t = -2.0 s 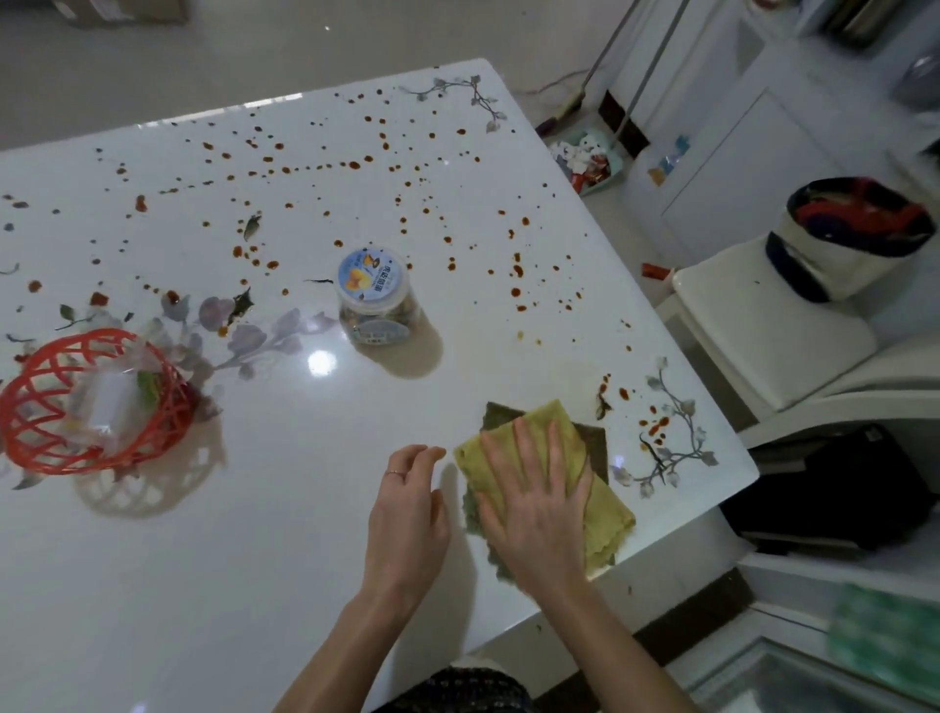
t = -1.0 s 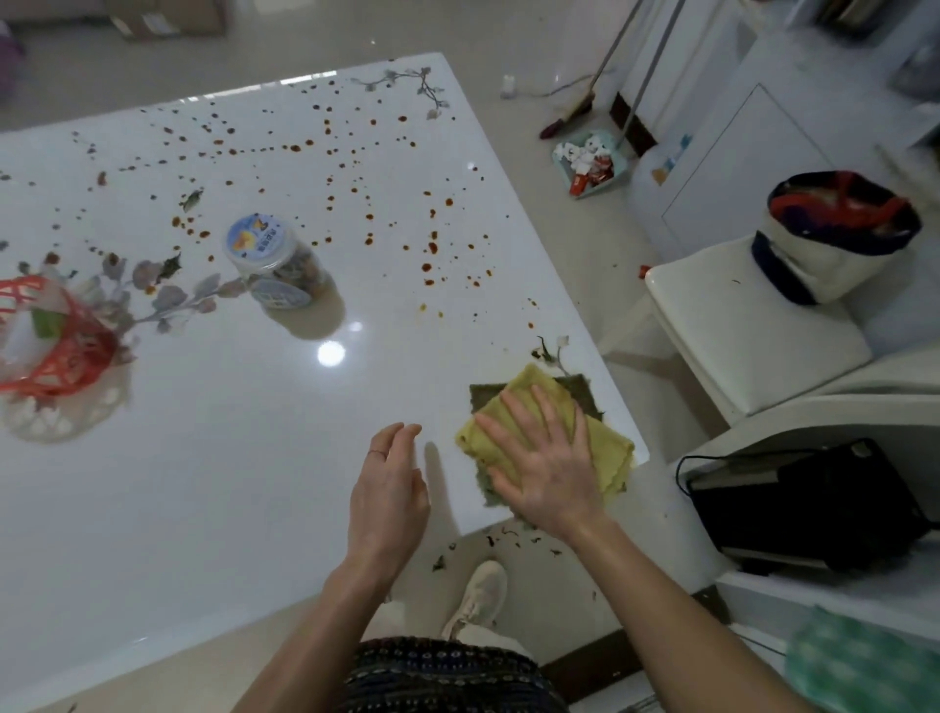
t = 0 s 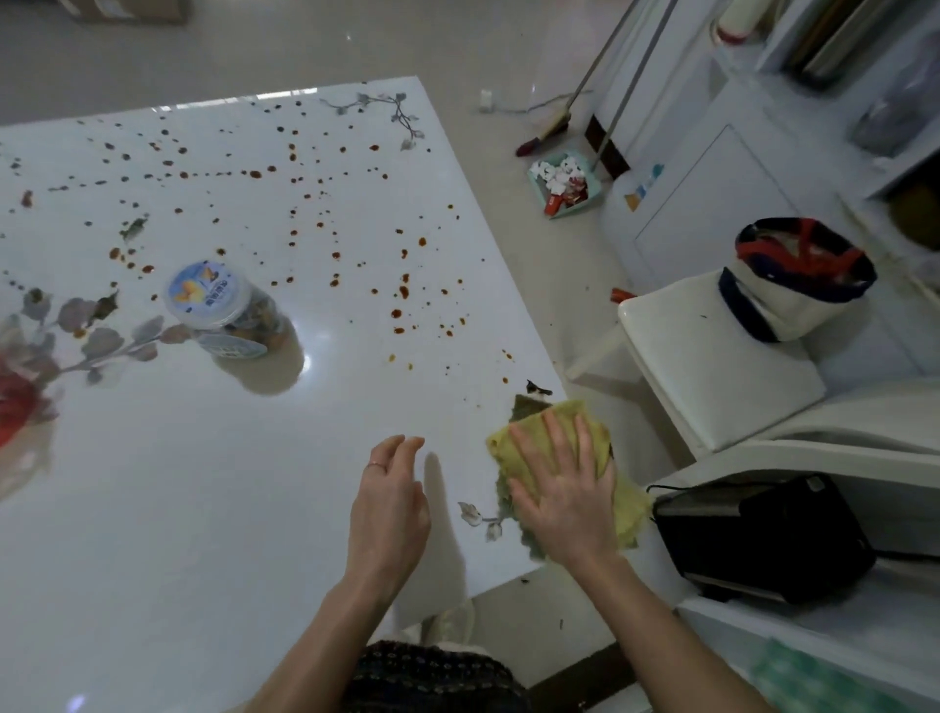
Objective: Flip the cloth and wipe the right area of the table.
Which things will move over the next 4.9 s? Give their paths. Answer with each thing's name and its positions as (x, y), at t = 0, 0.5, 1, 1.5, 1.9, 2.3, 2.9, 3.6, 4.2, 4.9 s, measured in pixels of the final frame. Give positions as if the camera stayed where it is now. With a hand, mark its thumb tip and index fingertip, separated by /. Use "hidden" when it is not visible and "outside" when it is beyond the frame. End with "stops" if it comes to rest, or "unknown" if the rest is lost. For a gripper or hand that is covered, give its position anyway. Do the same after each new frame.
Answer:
yellow and green cleaning cloth: (564, 473) (561, 436) (548, 406) (534, 396) (519, 440) (483, 418) (453, 387) (480, 305) (523, 380) (540, 414)
left hand: (403, 490)/(415, 438) (418, 462)/(425, 417) (455, 477)/(442, 434) (459, 484)/(444, 440) (426, 485)/(399, 447) (400, 478)/(373, 440) (388, 466)/(360, 423) (399, 476)/(379, 427) (436, 478)/(418, 438) (501, 494)/(471, 463)
right hand: (511, 474)/(521, 420) (528, 444)/(532, 396) (516, 420)/(514, 376) (500, 425)/(480, 383) (485, 486)/(455, 449) (444, 458)/(417, 422) (416, 426)/(390, 388) (436, 312)/(430, 272) (480, 384)/(486, 336) (513, 448)/(497, 401)

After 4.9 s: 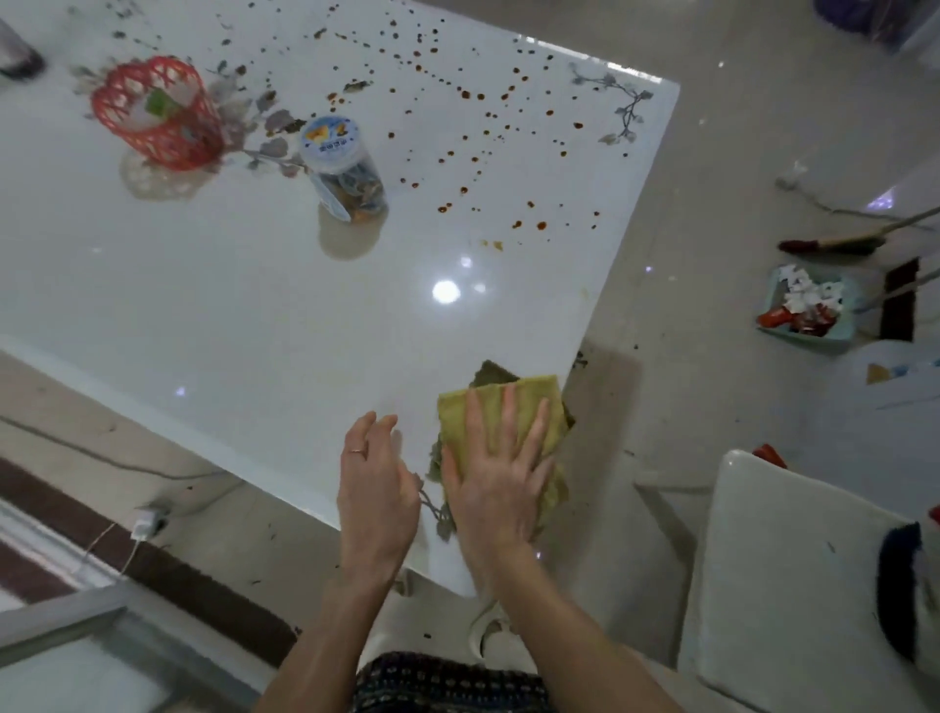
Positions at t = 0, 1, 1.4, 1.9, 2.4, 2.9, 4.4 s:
yellow and green cleaning cloth: (499, 441) (563, 315) (543, 332) (500, 295) (451, 285) (469, 232) (577, 189)
left hand: (393, 461)/(394, 416) (447, 394)/(438, 356) (441, 360)/(434, 318) (405, 352)/(364, 333) (392, 386)/(349, 330) (394, 394)/(352, 338) (502, 278)/(459, 238)
right hand: (446, 443)/(476, 398) (529, 350)/(517, 299) (518, 372)/(492, 342) (472, 334)/(442, 307) (420, 319)/(394, 294) (427, 253)/(413, 226) (538, 208)/(528, 169)

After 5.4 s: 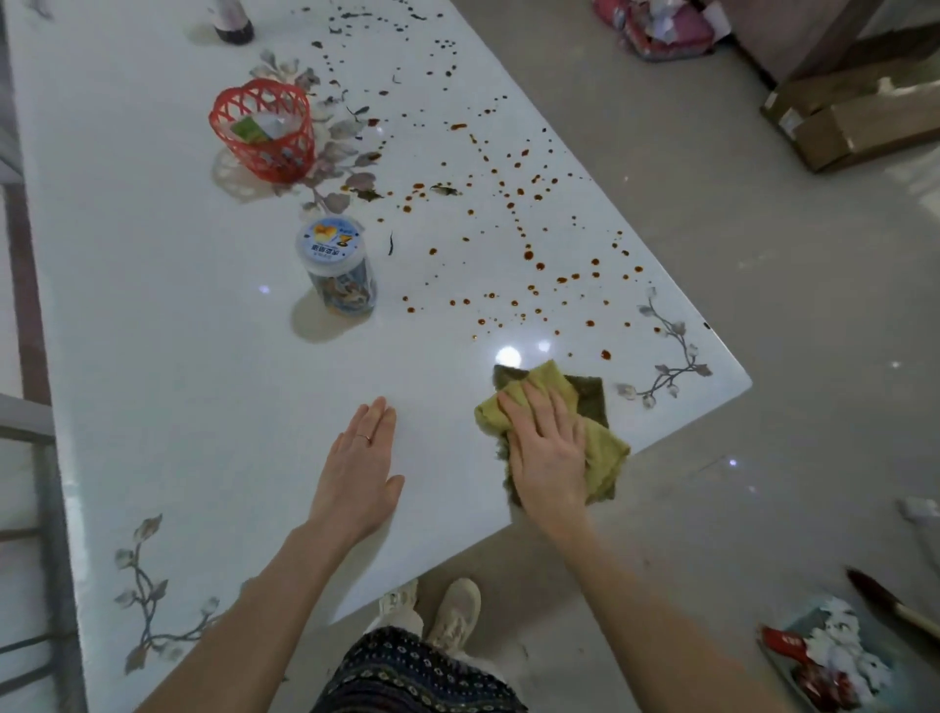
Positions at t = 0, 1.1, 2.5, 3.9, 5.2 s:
yellow and green cleaning cloth: (552, 432) (449, 343) (540, 386) (665, 390) (623, 341)
left hand: (399, 467)/(383, 398) (371, 390)/(385, 353) (418, 397)/(432, 357) (499, 404)/(506, 367) (546, 416)/(513, 355)
right hand: (516, 429)/(508, 397) (407, 352)/(401, 326) (496, 391)/(498, 353) (621, 376)/(644, 349) (582, 354)/(571, 319)

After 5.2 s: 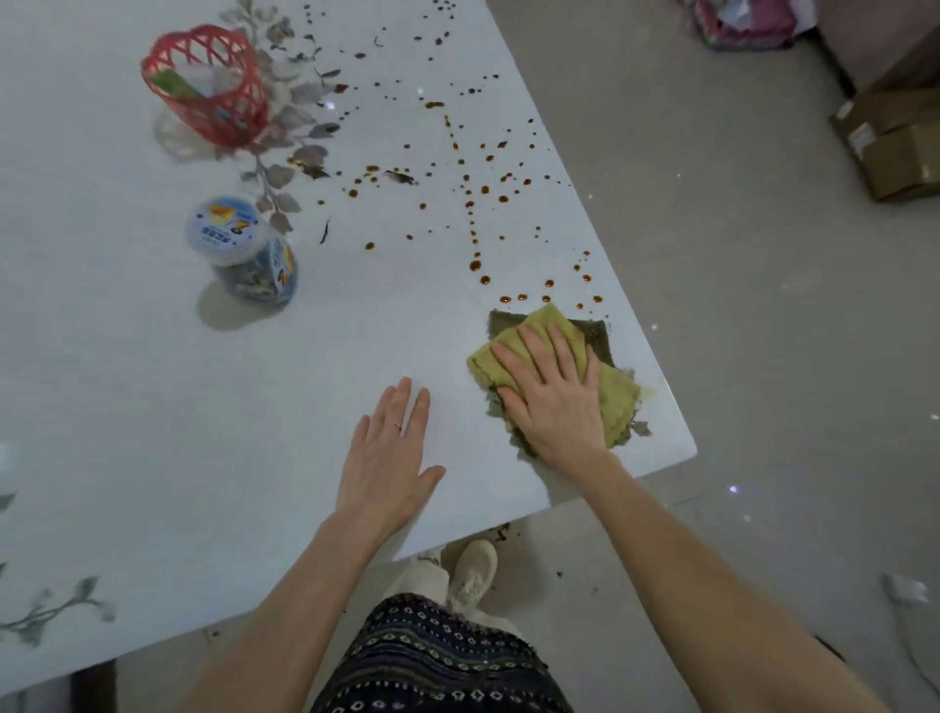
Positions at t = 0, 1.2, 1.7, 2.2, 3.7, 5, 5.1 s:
yellow and green cleaning cloth: (555, 381) (528, 401) (617, 388) (642, 394) (583, 411) (488, 429) (490, 430)
left hand: (443, 454)/(418, 381) (417, 421)/(391, 359) (416, 421)/(389, 358) (427, 428)/(397, 366) (437, 424)/(402, 363) (368, 421)/(378, 367) (375, 418)/(386, 366)
right hand: (505, 388)/(505, 346) (480, 418)/(473, 379) (564, 385)/(573, 350) (599, 367)/(623, 335) (522, 404)/(546, 365) (469, 407)/(493, 374) (432, 422)/(461, 381)

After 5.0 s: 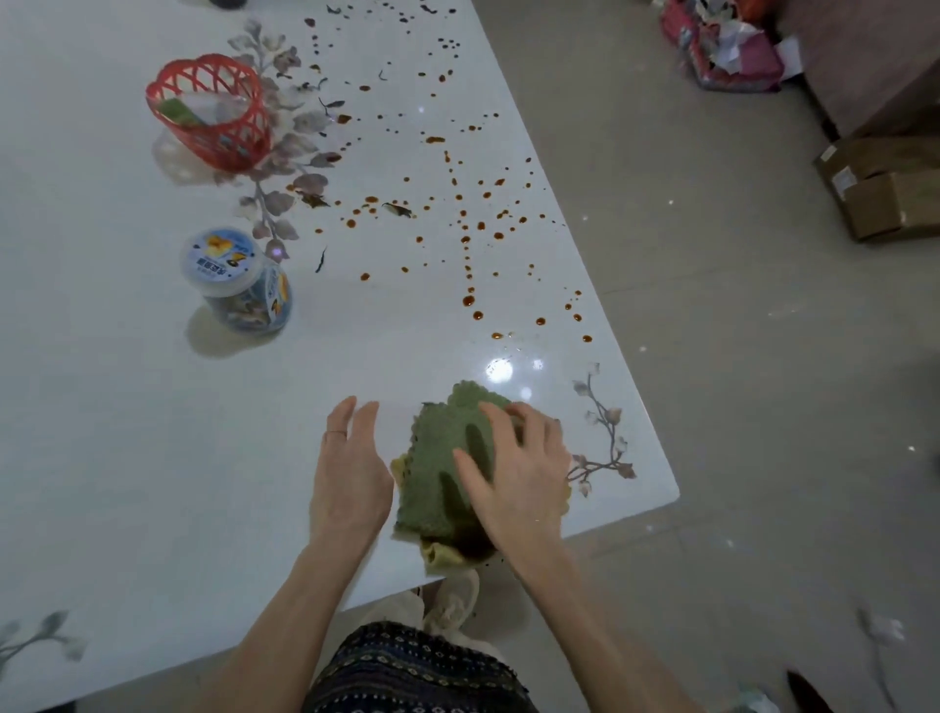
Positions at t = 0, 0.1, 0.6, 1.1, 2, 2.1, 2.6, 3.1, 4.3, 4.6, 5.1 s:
yellow and green cleaning cloth: (476, 470) (478, 470) (473, 476) (538, 442) (614, 434) (617, 441) (623, 445) (607, 436) (581, 346) (571, 351) (572, 322)
left hand: (356, 457)/(369, 402) (363, 454)/(377, 401) (378, 445)/(389, 398) (404, 444)/(421, 396) (466, 445)/(469, 390) (475, 449)/(473, 393) (504, 473)/(480, 422) (523, 449)/(491, 403) (495, 457)/(470, 409) (497, 460)/(469, 410) (504, 454)/(475, 405)
right hand: (458, 449)/(483, 414) (420, 460)/(451, 418) (415, 478)/(428, 425) (488, 442)/(517, 402) (589, 424)/(612, 394) (591, 439)/(611, 403) (602, 452)/(605, 413) (591, 451)/(579, 415) (575, 371)/(546, 352) (569, 374)/(536, 363) (565, 345)/(532, 330)

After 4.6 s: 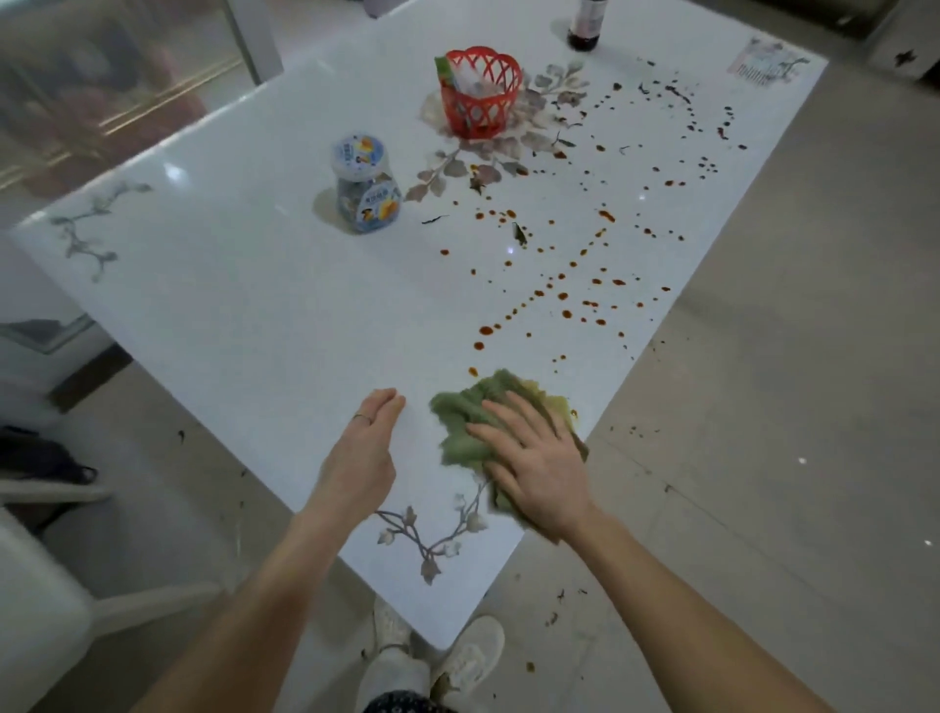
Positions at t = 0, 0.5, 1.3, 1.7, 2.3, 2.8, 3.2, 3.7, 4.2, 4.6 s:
yellow and green cleaning cloth: (511, 444) (540, 425) (456, 416) (479, 373) (483, 375) (525, 369) (542, 386) (572, 375) (581, 345) (551, 356)
left hand: (366, 445)/(392, 394) (372, 445)/(396, 393) (378, 428)/(377, 371) (345, 424)/(341, 370) (398, 409)/(395, 358) (439, 395)/(440, 345) (455, 397)/(448, 347) (453, 415)/(446, 365) stops
right hand: (487, 455)/(477, 422) (511, 433)/(505, 398) (414, 441)/(402, 402) (435, 391)/(437, 356) (451, 399)/(444, 362) (497, 385)/(490, 352) (522, 413)/(506, 379) (560, 398)/(540, 370) (560, 361)/(542, 334) (514, 378)/(500, 341)

